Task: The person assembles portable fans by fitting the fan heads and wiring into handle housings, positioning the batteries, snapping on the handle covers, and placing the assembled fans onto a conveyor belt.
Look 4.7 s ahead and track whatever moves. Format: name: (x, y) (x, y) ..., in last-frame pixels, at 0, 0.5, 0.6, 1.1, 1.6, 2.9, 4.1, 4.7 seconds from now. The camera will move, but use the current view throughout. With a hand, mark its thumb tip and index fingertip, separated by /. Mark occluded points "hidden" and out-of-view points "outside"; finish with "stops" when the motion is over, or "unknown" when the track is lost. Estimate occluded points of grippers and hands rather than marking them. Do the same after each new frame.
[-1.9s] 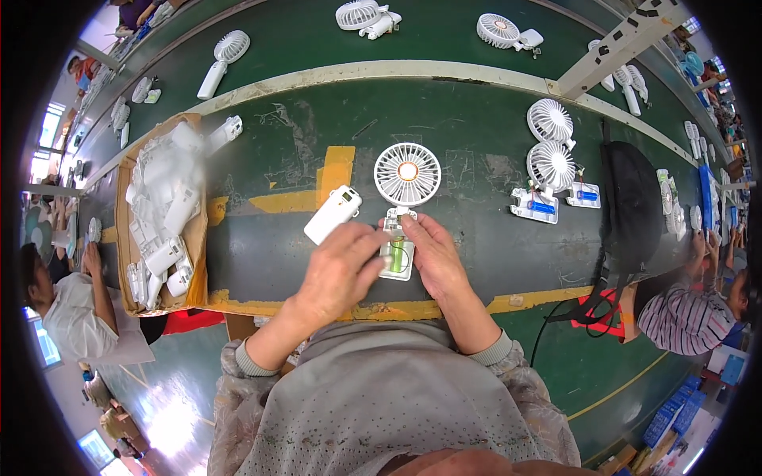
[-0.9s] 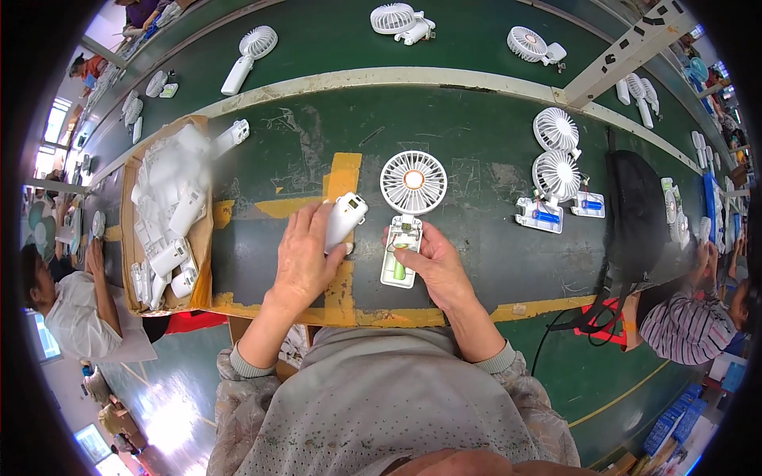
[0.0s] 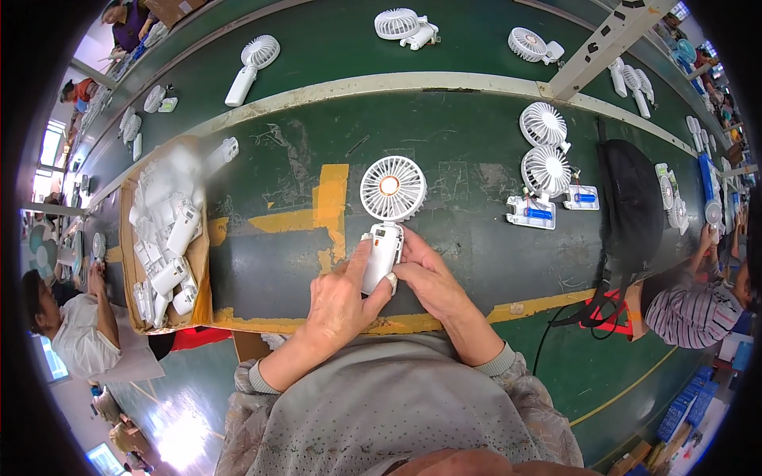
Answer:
white handheld fan with green battery: (389, 217) (386, 217) (386, 217) (387, 220) (413, 216) (426, 220) (405, 198) (428, 226)
white handle cover: (381, 257) (379, 259) (379, 259) (382, 259) (392, 257) (400, 262) (397, 240) (407, 268)
left hand: (387, 283)/(363, 242) (383, 289)/(363, 248) (383, 288)/(363, 247) (392, 289)/(366, 248) (395, 274)/(384, 271) (402, 283)/(392, 261) (401, 263)/(395, 231) (416, 285)/(409, 248)
right hand: (391, 268)/(383, 225) (395, 273)/(380, 225) (395, 273)/(380, 225) (385, 253)/(380, 228) (409, 245)/(397, 220) (410, 248)/(404, 225) (397, 241)/(405, 205) (411, 264)/(412, 230)

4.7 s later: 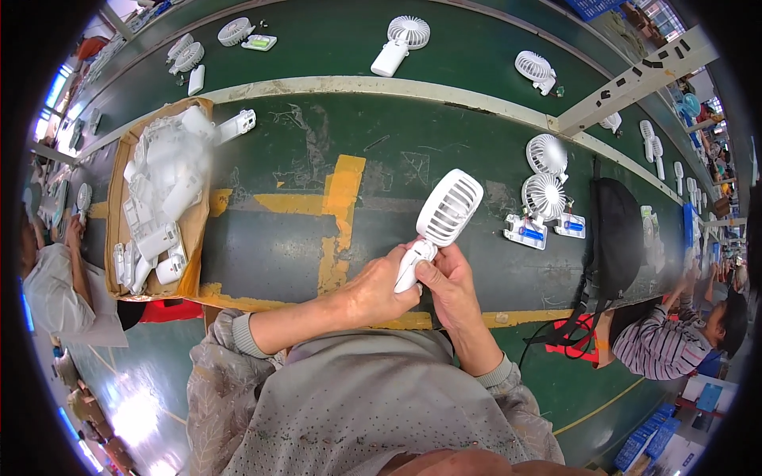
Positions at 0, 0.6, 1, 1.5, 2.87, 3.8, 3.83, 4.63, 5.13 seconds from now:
white handheld fan with green battery: (436, 230) (432, 220) (430, 228) (423, 232) (421, 217) (419, 217) stops
white handle cover: (411, 267) (409, 256) (406, 261) (401, 262) (341, 196) (346, 196) (344, 195) (409, 253) (403, 254)
left hand: (417, 284)/(412, 249) (424, 275)/(405, 248) (409, 282)/(405, 251) (401, 286)/(398, 249) (399, 256)/(398, 250) (341, 221)/(335, 189) (336, 216)/(325, 182) (403, 284)/(393, 234) (399, 284)/(386, 240)
right hand: (418, 262)/(420, 231) (423, 249)/(415, 225) (413, 262)/(411, 236) (415, 264)/(407, 238) (420, 231)/(410, 229) (420, 230)/(406, 229) (420, 230)/(407, 229) (419, 257)/(404, 227) (413, 261)/(400, 227)

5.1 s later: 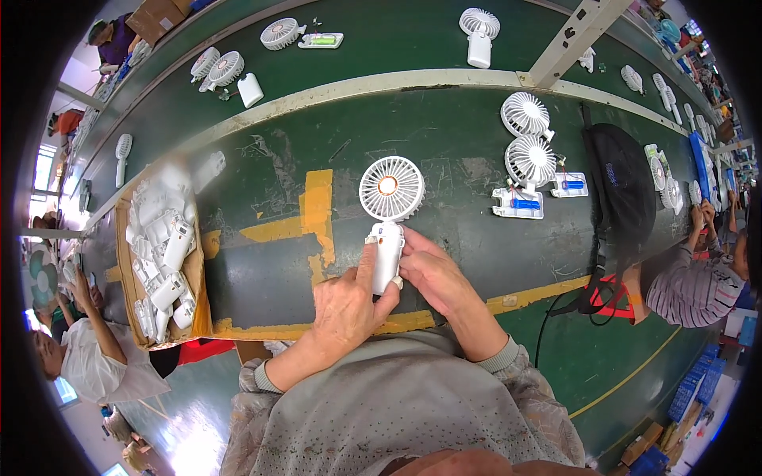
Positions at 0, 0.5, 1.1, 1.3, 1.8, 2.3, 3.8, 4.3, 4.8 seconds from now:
white handheld fan with green battery: (389, 217) (382, 220) (383, 220) (383, 219) (385, 222) (385, 185) (517, 24) stops
white handle cover: (385, 257) (382, 260) (377, 260) (375, 261) (374, 265) (369, 230) (507, 38) stops
round white fan head: (281, 33) (281, 33) (281, 33) (281, 33) (281, 33) (281, 33) (384, 6) (413, 79) (408, 87)
handle housing with green battery: (321, 40) (321, 40) (321, 40) (321, 40) (321, 40) (321, 40) (412, 33) (388, 174) (375, 177)
left hand: (390, 287)/(367, 246) (392, 293)/(366, 245) (394, 281)/(368, 250) (393, 277)/(385, 272) (393, 283)/(378, 272) (385, 246)/(387, 244) (388, 41)/(410, 24) (366, 183)/(392, 160) (333, 432)/(235, 466)
right hand: (398, 261)/(381, 229) (400, 264)/(381, 227) (398, 244)/(387, 227) (402, 245)/(388, 223) (397, 248)/(390, 223) (396, 204)/(383, 195) (368, 207)/(364, 199) (369, 200)/(366, 199) (393, 254)/(392, 243)

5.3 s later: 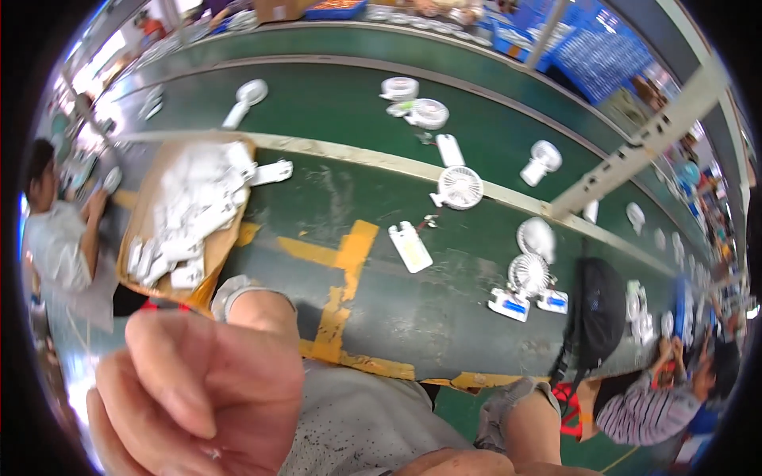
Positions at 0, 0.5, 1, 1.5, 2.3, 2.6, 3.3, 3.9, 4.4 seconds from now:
round white fan head: (460, 187) (460, 187) (460, 187) (460, 187) (460, 187) (460, 187) (460, 187) (462, 188) (422, 203)
handle housing with green battery: (411, 248) (411, 248) (411, 248) (411, 248) (411, 248) (411, 248) (411, 248) (409, 241) (417, 274)

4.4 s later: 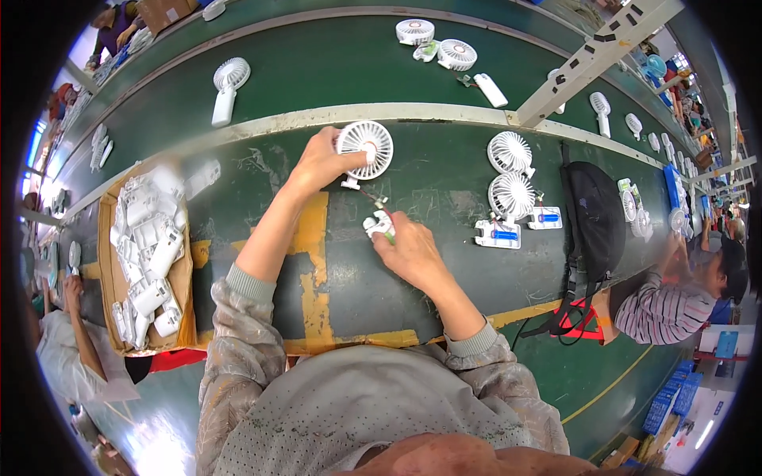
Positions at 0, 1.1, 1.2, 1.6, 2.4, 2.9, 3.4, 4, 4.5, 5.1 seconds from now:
round white fan head: (364, 150) (359, 235) (362, 234) (368, 227) (380, 209) stops
handle housing with green battery: (382, 230) (384, 286) (383, 287) (384, 284) (388, 274) stops
left hand: (366, 159)/(347, 144) (360, 229)/(350, 209) (360, 230)/(353, 211) (363, 229)/(352, 204) (362, 259)/(364, 250) (359, 258)/(362, 253) (360, 257)/(362, 253) (359, 259)/(365, 244) (360, 262)/(373, 244) (362, 268)/(373, 251)
right hand: (378, 236)/(393, 228) (376, 271)/(366, 267) (374, 273)/(365, 267) (374, 258)/(366, 263) (398, 243)/(376, 250) (396, 234)/(372, 246) (392, 242)/(372, 246) (390, 244)/(370, 247) (384, 254)/(369, 250) (377, 264)/(367, 249)

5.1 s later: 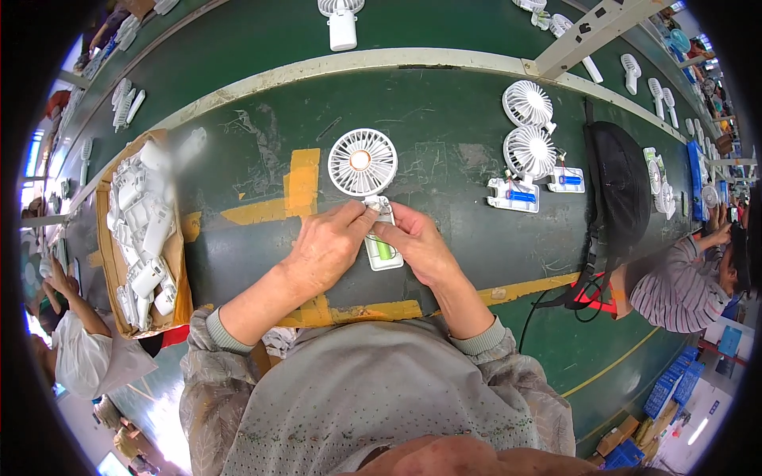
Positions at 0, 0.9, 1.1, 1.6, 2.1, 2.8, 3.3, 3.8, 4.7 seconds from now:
round white fan head: (362, 162) (361, 160) (363, 159) (368, 160) (369, 162) (367, 161) (383, 150) stops
handle housing with green battery: (382, 239) (383, 237) (384, 237) (383, 237) (384, 240) (382, 239) (385, 222) stops
white handle cover: (192, 145) (192, 145) (192, 145) (192, 145) (192, 145) (192, 145) (192, 145) (192, 145) (209, 150)
left hand: (359, 231)/(370, 212) (363, 221)/(374, 206) (363, 219)/(374, 204) (365, 219)/(374, 205) (364, 219)/(374, 208) (364, 219)/(373, 206) outside outside (209, 160)/(209, 146)
right hand: (376, 226)/(365, 209) (396, 199)/(376, 206) (394, 200)/(375, 203) (391, 210)/(373, 207) (392, 215)/(377, 205) (387, 214)/(373, 209) (389, 194)/(373, 195) stops

